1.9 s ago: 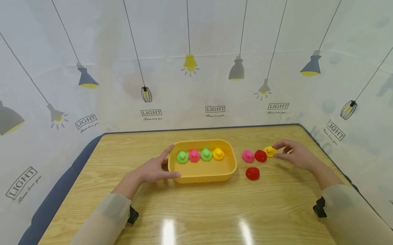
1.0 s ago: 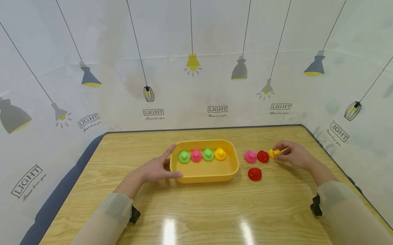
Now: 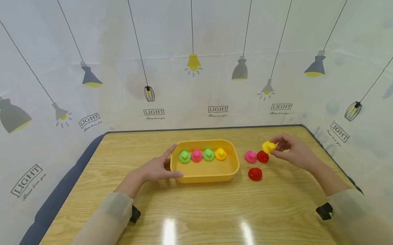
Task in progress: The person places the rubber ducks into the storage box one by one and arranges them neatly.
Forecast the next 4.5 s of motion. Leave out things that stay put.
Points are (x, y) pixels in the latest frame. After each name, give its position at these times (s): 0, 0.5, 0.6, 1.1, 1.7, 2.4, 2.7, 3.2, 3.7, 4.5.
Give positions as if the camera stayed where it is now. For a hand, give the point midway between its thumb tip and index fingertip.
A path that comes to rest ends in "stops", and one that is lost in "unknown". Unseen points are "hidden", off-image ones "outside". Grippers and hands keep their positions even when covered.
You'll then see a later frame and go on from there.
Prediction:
yellow rubber duck: (269, 147) (245, 150) (236, 152) (211, 158) (192, 165) (185, 168) stops
right hand: (266, 148) (244, 149) (237, 151) (212, 156) (192, 163) (187, 165) (186, 165) (194, 163) (216, 160) (254, 168)

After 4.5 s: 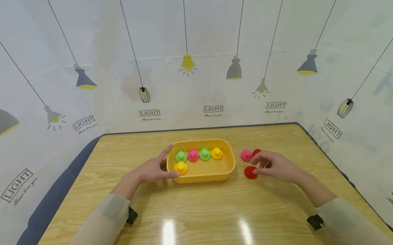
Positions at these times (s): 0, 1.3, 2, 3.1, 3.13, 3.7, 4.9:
red rubber duck: (251, 173) (250, 174) (249, 174) (228, 162) (226, 162) (202, 164) (193, 168)
right hand: (250, 166) (249, 173) (247, 173) (228, 162) (227, 162) (203, 162) (193, 166)

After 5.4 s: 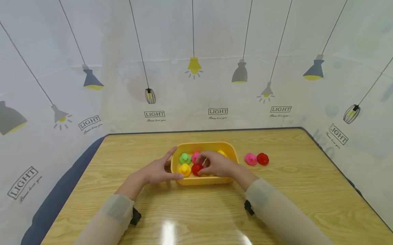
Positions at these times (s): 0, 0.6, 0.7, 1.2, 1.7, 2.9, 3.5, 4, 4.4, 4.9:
red rubber duck: (263, 159) (263, 159) (263, 159) (263, 159) (263, 159) (263, 158) (264, 158) (263, 156) (248, 156) (228, 159)
right hand: (198, 167) (210, 163) (214, 162) (240, 164) (260, 165) (261, 156) (261, 156) (261, 156) (247, 156) (228, 159)

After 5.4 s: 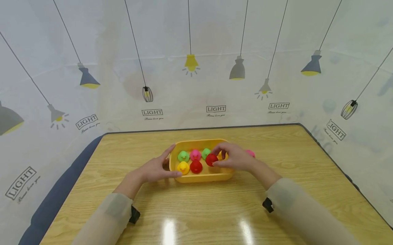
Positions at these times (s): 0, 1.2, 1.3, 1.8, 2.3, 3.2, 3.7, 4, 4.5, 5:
pink rubber duck: (250, 154) (250, 154) (250, 154) (250, 154) (250, 154) (250, 154) (249, 156) (249, 156) (249, 153) (235, 151)
right hand: (212, 158) (210, 163) (210, 164) (210, 163) (224, 154) (257, 157) (249, 154) (247, 155) (247, 152) (234, 152)

